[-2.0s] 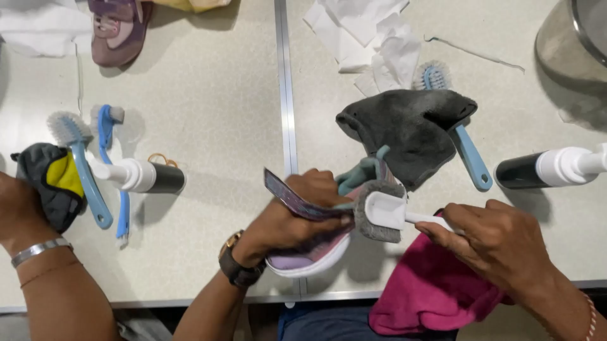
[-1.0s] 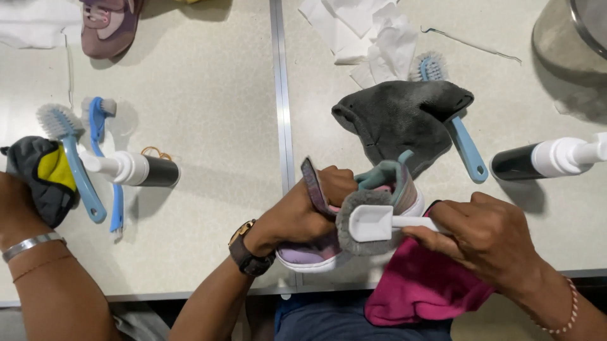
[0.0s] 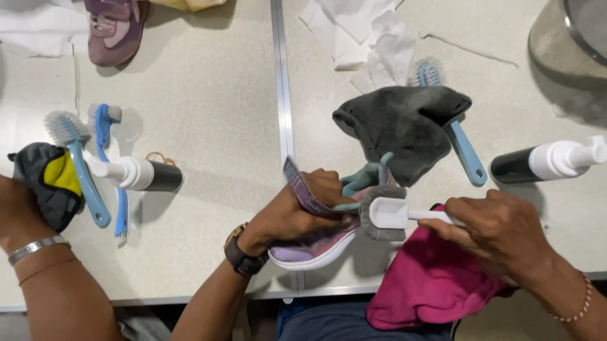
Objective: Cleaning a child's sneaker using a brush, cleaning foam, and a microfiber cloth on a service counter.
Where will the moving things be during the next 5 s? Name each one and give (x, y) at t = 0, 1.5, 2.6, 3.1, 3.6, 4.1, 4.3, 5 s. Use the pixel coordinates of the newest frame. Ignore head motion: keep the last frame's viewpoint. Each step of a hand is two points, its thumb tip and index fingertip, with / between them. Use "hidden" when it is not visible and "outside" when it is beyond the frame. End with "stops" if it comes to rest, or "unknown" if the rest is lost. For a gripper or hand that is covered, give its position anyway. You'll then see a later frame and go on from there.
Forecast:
lilac and pink glittery child's sneaker: (334, 223) (337, 221) (341, 225) (332, 217) (344, 222) (335, 240) (335, 242) (337, 237)
white brush with gray fluffy pad: (419, 215) (412, 215) (410, 181) (409, 169) stops
pink microfiber cloth: (432, 279) (432, 279) (432, 279) (432, 279) (448, 267) (439, 244) (443, 244) (428, 250)
left hand: (355, 222)/(346, 221) (356, 219)/(365, 210) (344, 230)/(354, 212) (329, 229)/(341, 210) (348, 229)/(356, 214) (358, 224)/(355, 217) (365, 228)/(352, 218) (362, 231)/(357, 222)
right hand: (429, 225)/(467, 227) (416, 225)/(453, 232) (400, 187)/(406, 186) (405, 260)/(422, 224) (511, 240)/(501, 230) (354, 199)/(367, 206) (362, 184)/(375, 212) (367, 202)/(369, 176)

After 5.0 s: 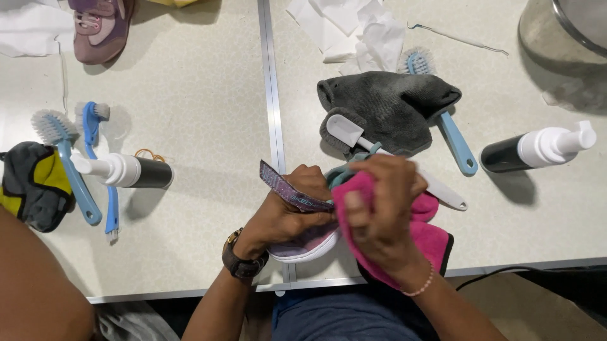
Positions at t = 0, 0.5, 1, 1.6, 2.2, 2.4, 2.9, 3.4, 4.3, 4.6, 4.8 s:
lilac and pink glittery child's sneaker: (321, 227) (340, 201) (326, 194) (326, 203) (348, 207) (350, 209) (329, 217) (333, 226) (298, 219) stops
pink microfiber cloth: (403, 237) (386, 229) (374, 231) (392, 236) (348, 232) stops
left hand: (346, 221)/(341, 213) (341, 216)/(339, 218) (335, 204)/(338, 213) (298, 247)/(336, 237) (339, 209)/(361, 174) (347, 206)/(360, 158) (348, 195)/(348, 163) (324, 194)/(327, 155) (292, 158)/(329, 158) (315, 191)/(310, 169) (309, 188)/(308, 174)
right hand: (348, 192)/(352, 166) (454, 146)/(404, 187) (370, 174)/(374, 159) (433, 205)/(417, 204) (365, 214)/(389, 202) (374, 202)/(385, 189) (377, 195)/(384, 186) (381, 190)/(375, 190) (420, 177)/(451, 150) (508, 134)/(603, 129) (497, 138)/(560, 125)

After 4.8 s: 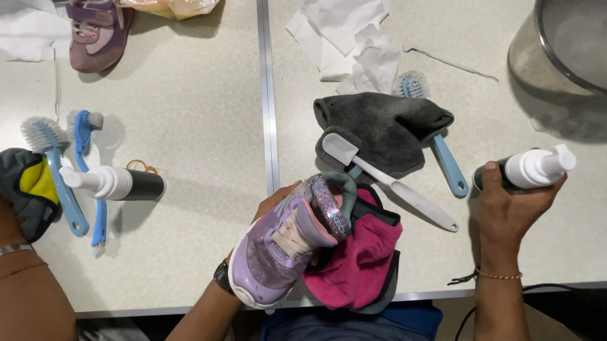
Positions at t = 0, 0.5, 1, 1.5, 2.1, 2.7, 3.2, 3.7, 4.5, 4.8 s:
lilac and pink glittery child's sneaker: (289, 239) (288, 236) (291, 235) (293, 236) (291, 237) (288, 236) (284, 240) (289, 240) (295, 235) (302, 232)
white brush with gray fluffy pad: (387, 180) (387, 180) (387, 180) (387, 180) (387, 180) (387, 180) (387, 180) (387, 180) (386, 191) (381, 215)
black foam bottle with white pump: (522, 171) (406, 210) (374, 201) (373, 201) (377, 207) (406, 208) (541, 171) (533, 183) stops
left hand: (306, 206)/(305, 191) (309, 200)/(314, 186) (297, 175)/(315, 190) (300, 173)/(318, 186) (301, 172)/(319, 186) (311, 184)/(329, 186) (312, 216)/(311, 180) (288, 190)/(294, 182) (285, 173)/(316, 178) (287, 175)/(312, 154)
right hand: (492, 165)/(552, 156) (386, 226)/(405, 185) (366, 217)/(354, 176) (368, 216)/(355, 180) (374, 224)/(363, 186) (387, 221)/(399, 184) (519, 156)/(594, 148) (539, 176)/outside (399, 201)/(398, 183) (398, 239)/(390, 217)

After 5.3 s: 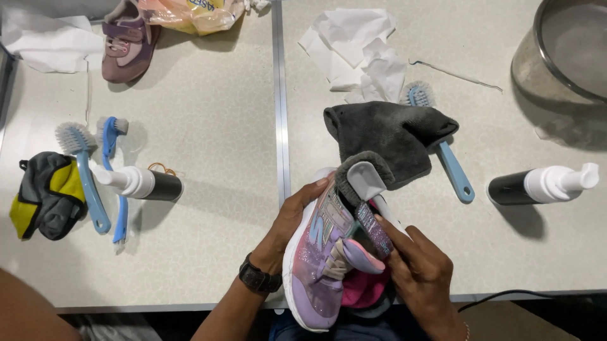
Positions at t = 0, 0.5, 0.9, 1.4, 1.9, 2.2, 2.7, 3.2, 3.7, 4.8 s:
lilac and pink glittery child's sneaker: (327, 251) (313, 256) (308, 250) (308, 252) (304, 236) (303, 234) (316, 250) (322, 258) (337, 258) (321, 263)
white brush with gray fluffy pad: (387, 213) (400, 227) (402, 224) (423, 215) (397, 225) (421, 218) (419, 221) (410, 225) (399, 211) (416, 193)
left hand: (325, 186)/(343, 179) (321, 185)/(343, 186) (314, 181)/(340, 179) (307, 187)/(329, 187) (317, 174)/(336, 183) (320, 171)/(338, 184) (329, 185)/(351, 191) (338, 203)/(349, 190) (333, 191)/(351, 188) (330, 193)/(343, 190)
right hand: (394, 246)/(383, 219) (402, 252)/(391, 230) (413, 249)/(398, 224) (443, 235)/(444, 200) (404, 237)/(403, 227) (419, 224)/(421, 220) (411, 237)/(416, 222) (402, 238)/(419, 228) (390, 220)/(393, 232) (405, 208)/(424, 216)

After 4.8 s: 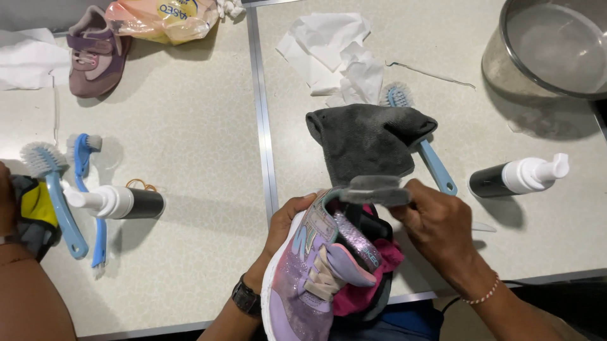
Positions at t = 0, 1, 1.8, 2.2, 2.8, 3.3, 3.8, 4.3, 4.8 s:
lilac and pink glittery child's sneaker: (311, 270) (332, 263) (342, 259) (345, 256) (339, 245) (345, 253) (329, 245) (343, 246) (337, 246)
white brush with gray fluffy pad: (400, 196) (357, 188) (359, 177) (359, 175) (352, 181) (356, 171) (351, 186) (357, 171) (358, 172)
left hand: (315, 198)/(329, 194) (314, 190)/(333, 190) (322, 192)/(336, 185) (315, 184)/(338, 180) (311, 180)/(336, 177) (319, 185)/(334, 172) (305, 177)/(328, 169) (315, 182)/(336, 176) (311, 179)/(337, 176)
right hand: (391, 208)/(409, 214) (360, 190)/(370, 226) (361, 177)/(391, 208) (368, 180)/(370, 216) (354, 184)/(364, 226) (362, 174)/(365, 219) (359, 192)/(367, 229) (362, 187)/(358, 207) (362, 177)/(370, 223)

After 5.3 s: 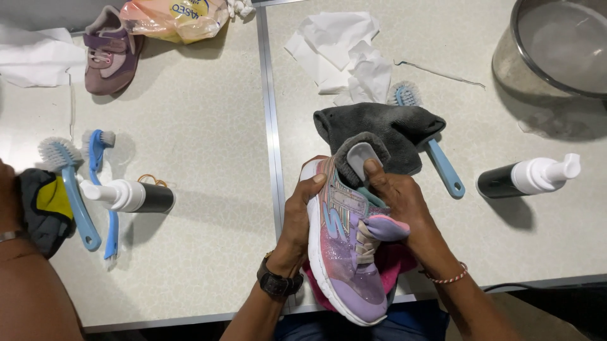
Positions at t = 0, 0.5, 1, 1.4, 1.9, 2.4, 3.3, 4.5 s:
lilac and pink glittery child's sneaker: (349, 239) (331, 242) (312, 243) (307, 242) (306, 240) (306, 245) (333, 236) (324, 233)
white brush with gray fluffy pad: (364, 163) (375, 178) (407, 145) (387, 172) (375, 153) (363, 167) (377, 196) (377, 200)
left hand: (317, 177)/(342, 178) (313, 167)/(341, 164) (314, 177)/(333, 178) (318, 177)/(336, 175) (325, 199)/(316, 189) (331, 192)/(326, 189) (318, 180)/(327, 164) (293, 174)/(314, 155)
right hand: (366, 170)/(381, 208) (387, 191)/(388, 210) (415, 143)/(415, 196) (380, 177)/(398, 194) (368, 152)/(387, 176) (352, 176)/(381, 183) (379, 189)/(395, 229) (349, 201)/(358, 206)

